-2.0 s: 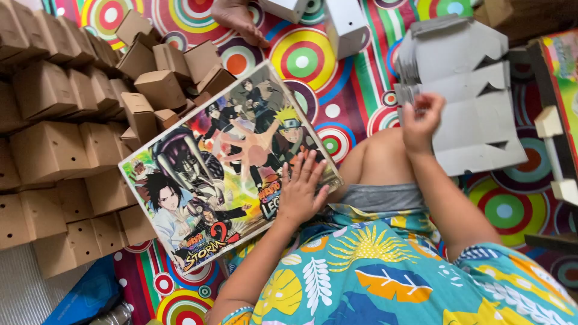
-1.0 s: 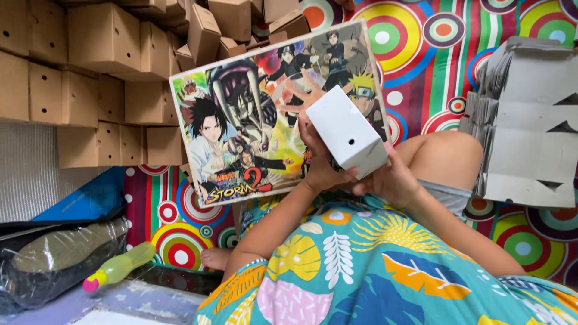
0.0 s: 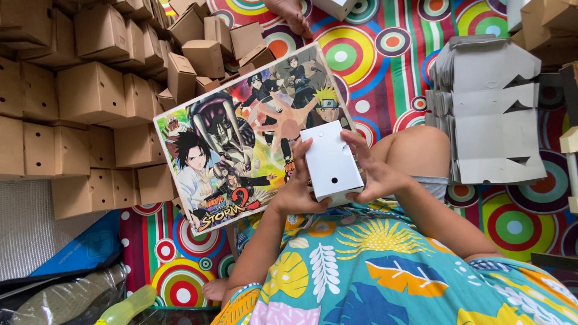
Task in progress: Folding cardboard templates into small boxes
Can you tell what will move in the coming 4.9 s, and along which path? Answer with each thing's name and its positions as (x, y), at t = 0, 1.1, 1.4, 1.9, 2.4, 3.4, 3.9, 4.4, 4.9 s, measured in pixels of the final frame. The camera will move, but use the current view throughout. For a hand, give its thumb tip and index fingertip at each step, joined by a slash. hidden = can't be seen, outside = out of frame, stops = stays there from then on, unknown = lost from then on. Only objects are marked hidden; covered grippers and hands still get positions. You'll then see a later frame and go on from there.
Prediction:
small white cardboard box: (331, 162) (400, 61) (352, 11) (326, 35) (326, 35) (326, 35) hidden hidden hidden
brown cardboard box: hidden hidden hidden (575, 32) outside (298, 115) (303, 178) (317, 179) (318, 164)
left hand: (331, 207)/(310, 143) (349, 180)/(337, 146) (345, 174)/(339, 149) (341, 184)/(339, 151) (344, 183)/(341, 147) (324, 169)/(258, 128) (301, 224)/(288, 152) (312, 223)/(295, 153) (335, 222)/(272, 153)
right hand: (347, 201)/(342, 134) (423, 57)/(428, 61) (462, 46)/(481, 39) (542, 16)/outside (548, 17)/outside (313, 158)/(332, 101) (341, 200)/(296, 160) (348, 171)/(325, 161) (341, 168)/(346, 166)

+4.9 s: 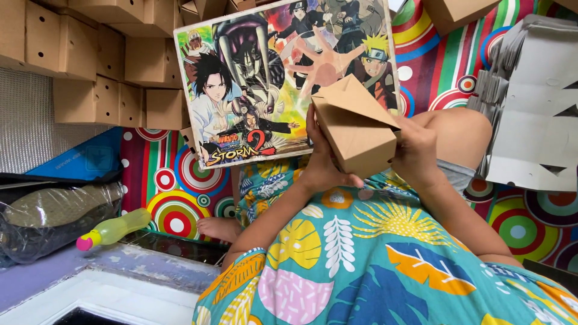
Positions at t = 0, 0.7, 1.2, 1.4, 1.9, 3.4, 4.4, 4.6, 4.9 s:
brown cardboard box: (356, 126) (349, 98) (351, 105) (350, 105) (337, 106) (324, 135) (348, 38) (325, 49) (321, 52)
left hand: (364, 190)/(310, 103) (306, 112)/(314, 102) (350, 161)/(300, 87) (346, 148)/(299, 89) (326, 144)/(283, 89) (319, 127)/(268, 93) (341, 113)/(354, 79) (302, 113)/(287, 80) (295, 115)/(286, 87)
right hand: (376, 137)/(382, 135) (358, 135)/(362, 134) (351, 139)/(354, 136) (354, 136)/(364, 130) (380, 122)/(380, 106) (392, 73)/(394, 73) (332, 150)/(339, 133) (338, 144)/(335, 122) (434, 30)/(447, 16)

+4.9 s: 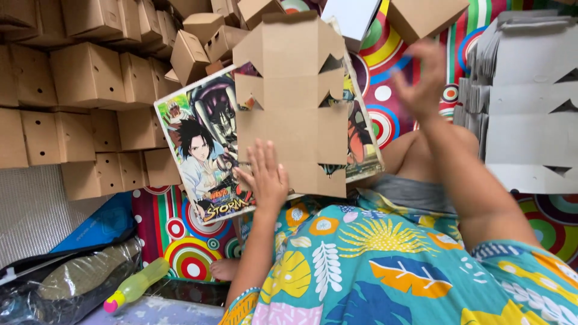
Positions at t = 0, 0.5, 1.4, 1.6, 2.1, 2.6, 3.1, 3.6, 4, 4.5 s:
brown cardboard box: (291, 107) (281, 186) stops
brown cardboard box: (426, 18) (422, 22) (357, 188) (356, 187) (332, 194) (348, 209) (348, 206) (347, 201) (362, 217) (354, 226)
left hand: (281, 164)/(267, 140) (289, 167)/(264, 149) (359, 237)/(333, 176) (354, 243)/(321, 168) (334, 202)/(316, 160) (346, 214)/(332, 170) (352, 202)/(332, 160) (318, 195)/(318, 162) (360, 263)/(355, 225) (353, 270)/(353, 282)
right hand: (397, 67)/(407, 54) (408, 47)/(441, 13) (376, 238)/(387, 162) (370, 240)/(385, 163) (359, 221)/(363, 201) (362, 209)/(367, 194) (349, 210)/(365, 201) (397, 199)/(407, 205) (398, 204)/(368, 166) (365, 220)/(369, 216)

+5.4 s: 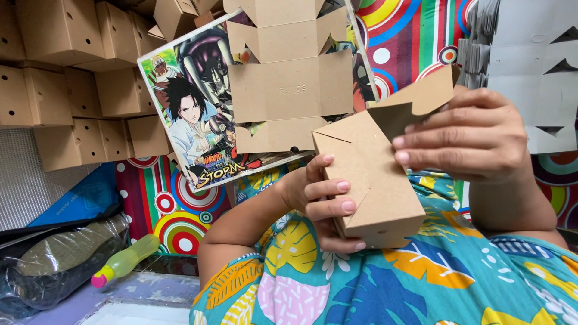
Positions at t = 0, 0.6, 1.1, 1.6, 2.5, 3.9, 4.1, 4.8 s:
brown cardboard box: (370, 176) (382, 181) (376, 180) (327, 123) (263, 120) (289, 61) (283, 52) (283, 52)
left hand: (362, 238)/(359, 244) (364, 234)/(366, 244) (351, 233)/(358, 246) (319, 173)/(275, 124) (280, 145)/(254, 124) (306, 107)/(288, 82) stops
right hand: (418, 161)/(395, 157) (405, 151)/(384, 153) (403, 161)/(381, 145) (379, 165)/(371, 125) (376, 130)/(376, 132) outside outside outside

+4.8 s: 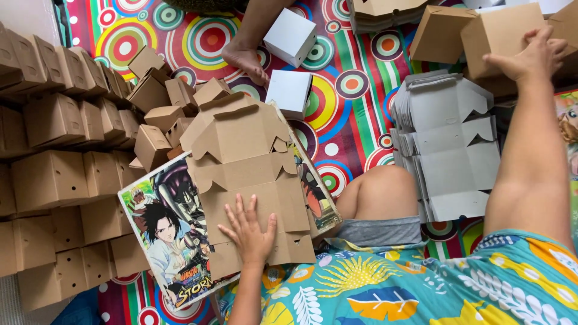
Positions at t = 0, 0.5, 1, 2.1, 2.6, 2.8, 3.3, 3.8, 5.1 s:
large brown cardboard box: (504, 41) (292, 216) (280, 237) (284, 249) (292, 247) (278, 242) (254, 224) (250, 244) (265, 193)
left hand: (273, 216)/(253, 195) (304, 252)/(252, 200) (272, 252)/(262, 216) (241, 259)/(265, 240) (255, 267)/(265, 237) (243, 264)/(259, 239) (224, 264)/(238, 239) (216, 275)/(228, 240) (248, 213)/(258, 202)
right hand: (485, 56)/(533, 36) (322, 254)/(309, 191) (315, 277)/(299, 255) (313, 207)/(320, 208) (307, 222)/(310, 214) (305, 221)/(294, 212) (299, 233)/(300, 239) (293, 234)/(296, 224) (287, 252)/(259, 200)

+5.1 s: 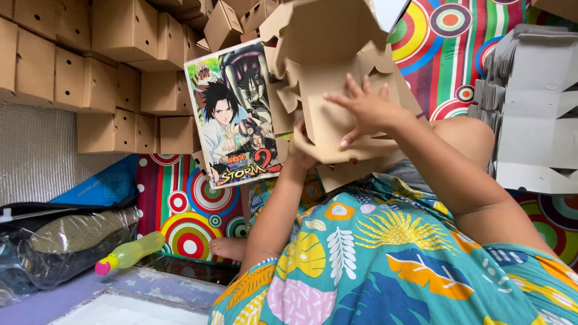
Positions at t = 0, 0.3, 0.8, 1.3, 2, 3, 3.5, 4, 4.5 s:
large brown cardboard box: (341, 86) (333, 95) (327, 89) (312, 83) (307, 86) stops
brown cardboard box: hidden hidden hidden hidden outside outside (383, 80) (370, 152) (376, 155)
left hand: (311, 110)/(321, 105) (318, 140)/(303, 119) (293, 134)/(271, 125) (291, 137)/(255, 118) (355, 118)/(340, 88) (348, 116)/(335, 87) (363, 130)/(343, 86) (371, 195)/(359, 123) (355, 207)/(351, 125)
right hand: (342, 154)/(327, 99) (337, 151)/(326, 112) (378, 111)/(391, 83) (361, 111)/(377, 75) outside outside (399, 113)/(417, 74) (372, 183)/(398, 130) (402, 204)/(398, 130)

